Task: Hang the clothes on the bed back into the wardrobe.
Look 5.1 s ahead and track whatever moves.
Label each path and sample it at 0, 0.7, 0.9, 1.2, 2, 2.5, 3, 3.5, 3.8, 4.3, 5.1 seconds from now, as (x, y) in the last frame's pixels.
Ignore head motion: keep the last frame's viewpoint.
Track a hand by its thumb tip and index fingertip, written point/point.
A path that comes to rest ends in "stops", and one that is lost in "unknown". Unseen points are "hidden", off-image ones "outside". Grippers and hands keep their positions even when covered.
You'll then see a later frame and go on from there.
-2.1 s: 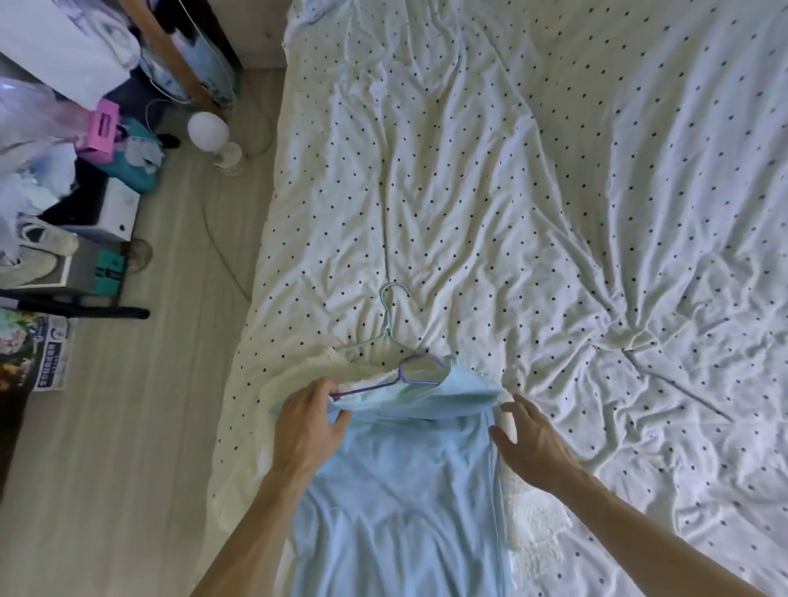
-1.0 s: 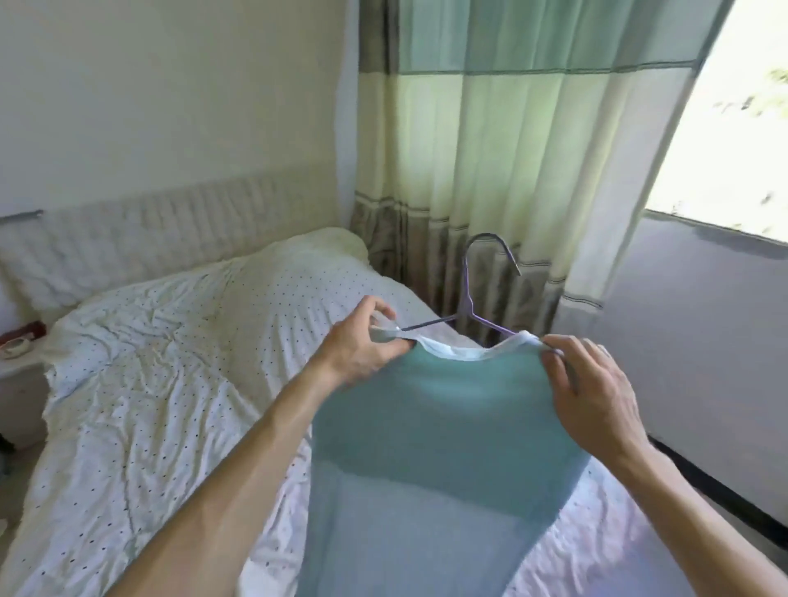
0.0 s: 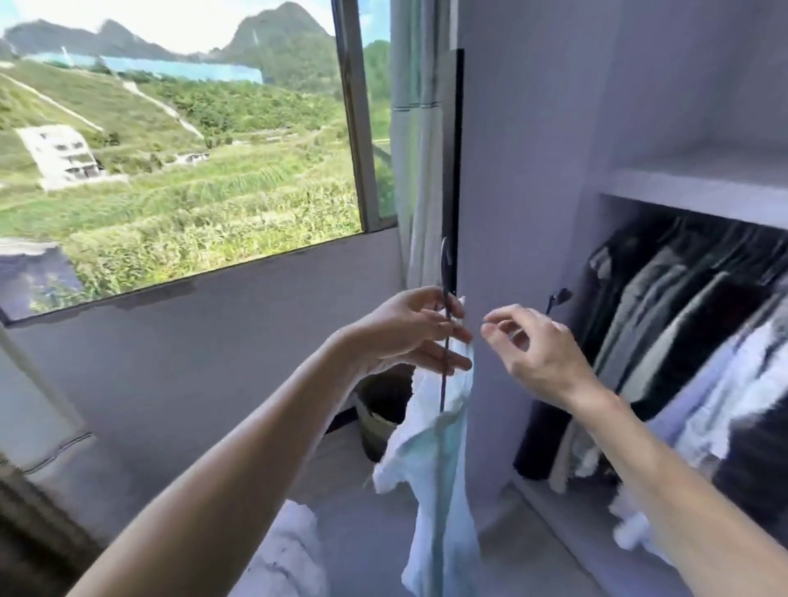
light blue dress on purple hanger: (433, 474) (668, 488) (738, 520) (780, 526) outside outside outside outside outside outside outside
left hand: (453, 331)/(461, 321) (723, 314)/(750, 299) outside/(770, 315) outside/(772, 330) outside outside outside outside outside outside outside
right hand: (483, 327)/(483, 330) (726, 460)/(736, 448) outside outside outside outside outside outside outside outside outside

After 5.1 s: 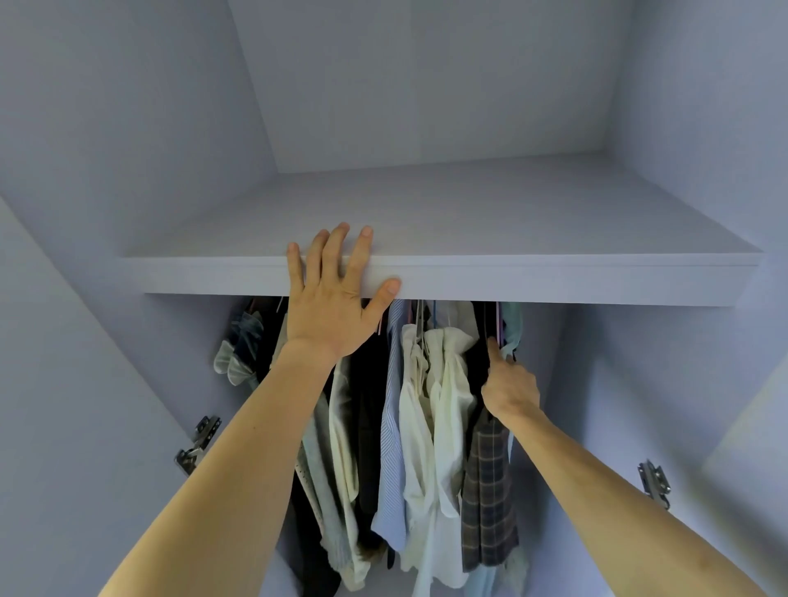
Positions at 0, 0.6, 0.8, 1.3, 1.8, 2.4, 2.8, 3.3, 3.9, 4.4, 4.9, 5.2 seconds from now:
white short-sleeved blouse: (451, 443) (437, 458) (450, 456) (450, 494) stops
left hand: (390, 282)/(362, 228) (385, 281)/(358, 231) (382, 287)/(361, 231) (219, 554)/(195, 494) unknown
right hand: (495, 379)/(491, 334) (415, 382)/(407, 345) (448, 393)/(432, 346) (363, 526)/(363, 485) outside unknown

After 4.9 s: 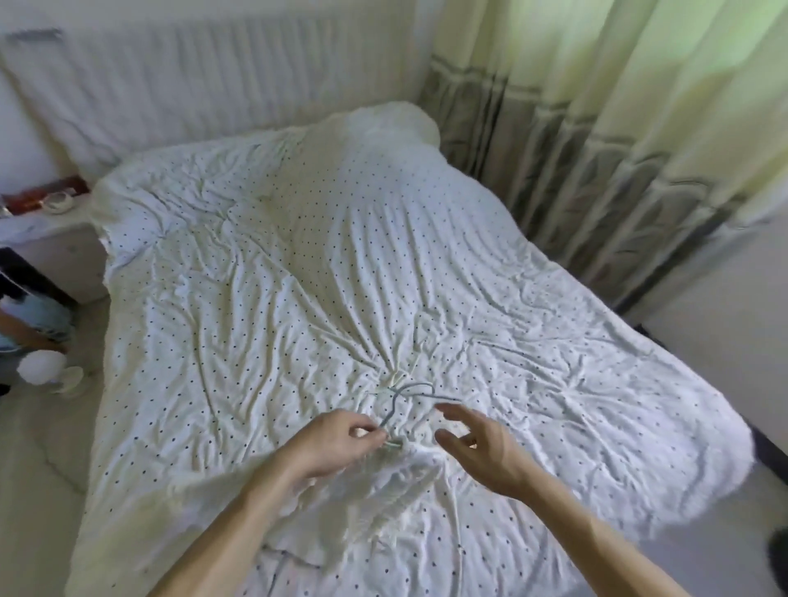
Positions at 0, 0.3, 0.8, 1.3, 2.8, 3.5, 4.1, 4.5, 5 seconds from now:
cream skirt on green hanger: (339, 505) (609, 470) outside outside hidden hidden hidden hidden hidden
left hand: (389, 429)/(387, 434) (735, 471)/(721, 465) outside unknown
right hand: (435, 431)/(434, 404) (722, 481)/(695, 450) outside unknown

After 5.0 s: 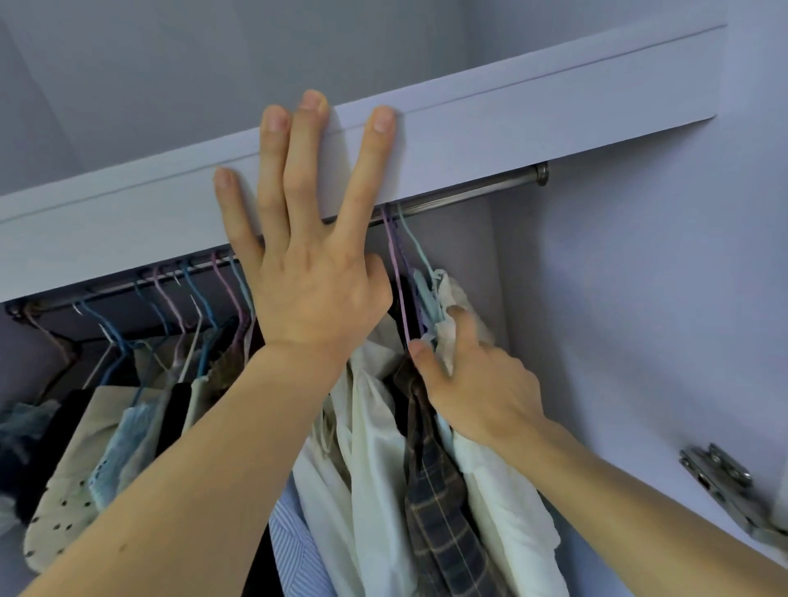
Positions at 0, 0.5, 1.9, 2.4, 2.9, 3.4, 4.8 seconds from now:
light blue dress on purple hanger: (428, 314) (509, 384) (542, 346) stops
cream skirt on green hanger: (505, 480) (572, 501) (614, 417) stops
white short-sleeved blouse: (376, 480) (376, 480) (376, 512) (406, 518) (478, 549) (514, 484) (512, 419)
white collared shirt: (326, 511) (326, 511) (326, 511) (326, 511) (326, 511) (428, 530) (466, 526)
blue striped shirt: (295, 548) (295, 548) (295, 548) (295, 548) (295, 548) (295, 548) (330, 524)
pale blue top: (123, 453) (123, 453) (123, 453) (123, 453) (123, 453) (123, 453) (141, 593)
left hand: (342, 259)/(365, 115) (327, 253)/(363, 114) (131, 257)/(81, 153) (143, 260)/(93, 164) (145, 252)/(100, 161) (145, 260)/(106, 174) (152, 494)/(131, 463)
right hand: (422, 339)/(445, 316) (523, 325)/(518, 302) (338, 362)/(384, 334) (399, 373)/(409, 341) (343, 344)/(390, 339) (443, 349)/(460, 360) (304, 427)/(316, 402)

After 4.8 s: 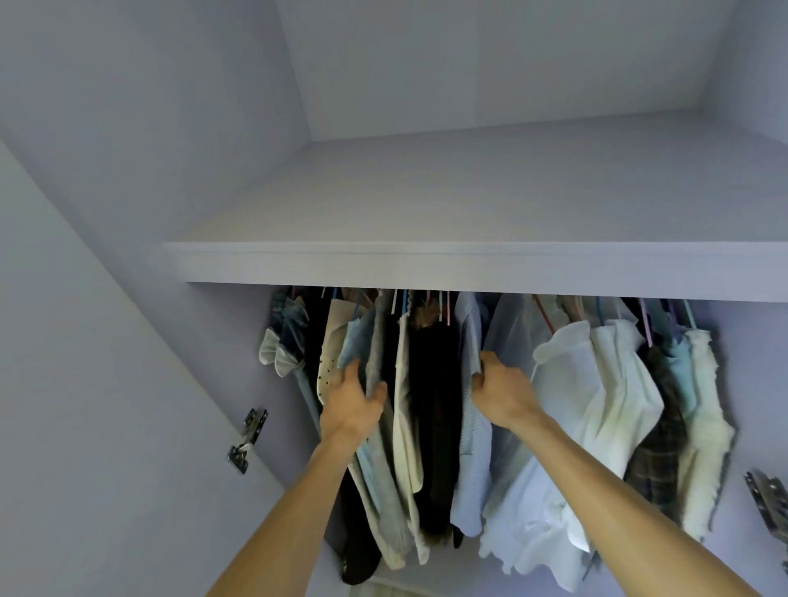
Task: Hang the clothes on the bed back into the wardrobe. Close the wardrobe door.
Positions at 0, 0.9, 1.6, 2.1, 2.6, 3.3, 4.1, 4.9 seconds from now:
blue striped shirt: (473, 425) (461, 423) (488, 434) (471, 440) (504, 438) stops
pale blue top: (363, 425) (384, 429) (414, 419) (394, 435) (406, 430) stops
left hand: (383, 382)/(361, 357) (381, 368)/(384, 326) (400, 380)/(400, 344) (396, 375)/(400, 364) (377, 453)/(374, 412) outside unknown
right hand: (479, 372)/(481, 353) (465, 377)/(460, 366) (489, 377)/(492, 364) (468, 386)/(478, 358) (467, 433)/(465, 403) outside unknown

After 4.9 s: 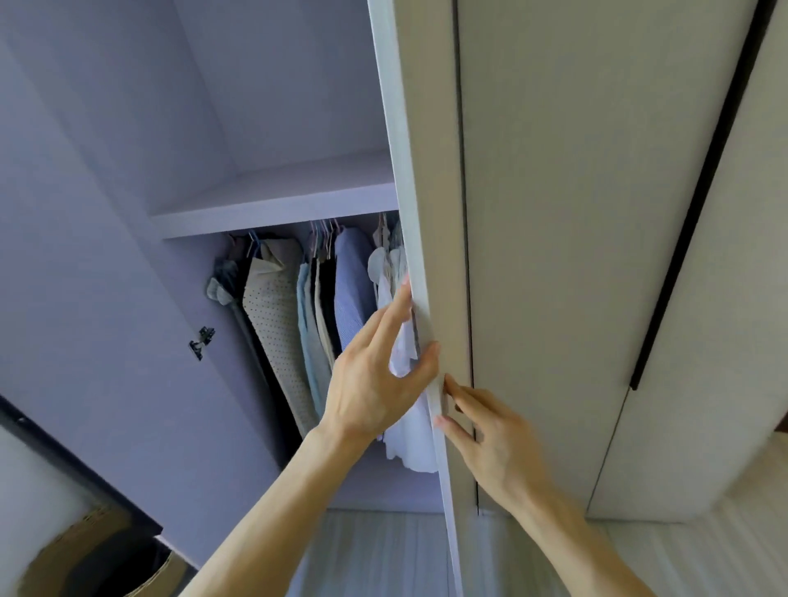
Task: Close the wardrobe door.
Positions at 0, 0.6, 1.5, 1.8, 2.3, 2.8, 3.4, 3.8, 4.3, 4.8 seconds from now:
plain wardrobe door: (431, 295) (318, 178) (267, 109) (249, 114) (186, 171) stops
wardrobe door with black handle: (98, 320) (98, 320) (98, 320) (98, 320) (98, 320) (98, 320) (98, 320) outside outside (112, 242)
left hand: (434, 344)/(407, 274) (264, 285)/(250, 249) (279, 241)/(278, 238) (297, 244)/(266, 218) (305, 271)/(288, 236) (153, 428)/(118, 414) outside outside outside (150, 262)/(142, 259)
right hand: (441, 417)/(441, 381) (308, 262)/(293, 226) (300, 214)/(289, 178) (308, 212)/(295, 179) (329, 238)/(313, 211) (244, 345)/(227, 336) outside outside (25, 379)/outside (186, 318)/(172, 265)

